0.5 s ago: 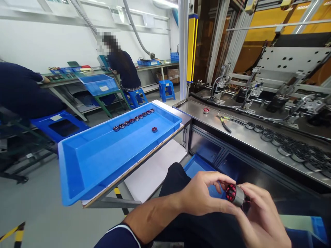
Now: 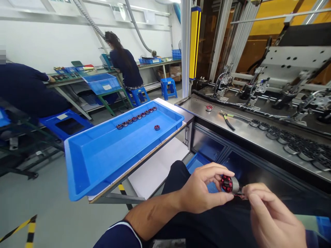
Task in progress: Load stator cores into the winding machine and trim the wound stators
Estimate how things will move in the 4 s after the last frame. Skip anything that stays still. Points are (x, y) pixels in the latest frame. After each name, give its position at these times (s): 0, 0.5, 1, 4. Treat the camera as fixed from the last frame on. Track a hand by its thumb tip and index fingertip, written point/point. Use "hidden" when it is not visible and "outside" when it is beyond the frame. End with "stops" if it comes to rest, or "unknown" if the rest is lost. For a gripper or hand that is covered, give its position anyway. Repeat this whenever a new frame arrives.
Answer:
wound stator with red coils and wire leads: (230, 184) (231, 183) (228, 195) (195, 166)
left hand: (239, 205)/(237, 180) (234, 192)/(240, 179) (230, 206)/(241, 191) (201, 175)/(200, 159)
right hand: (249, 192)/(249, 202) (234, 207)/(243, 202) (251, 187)/(247, 189) unknown

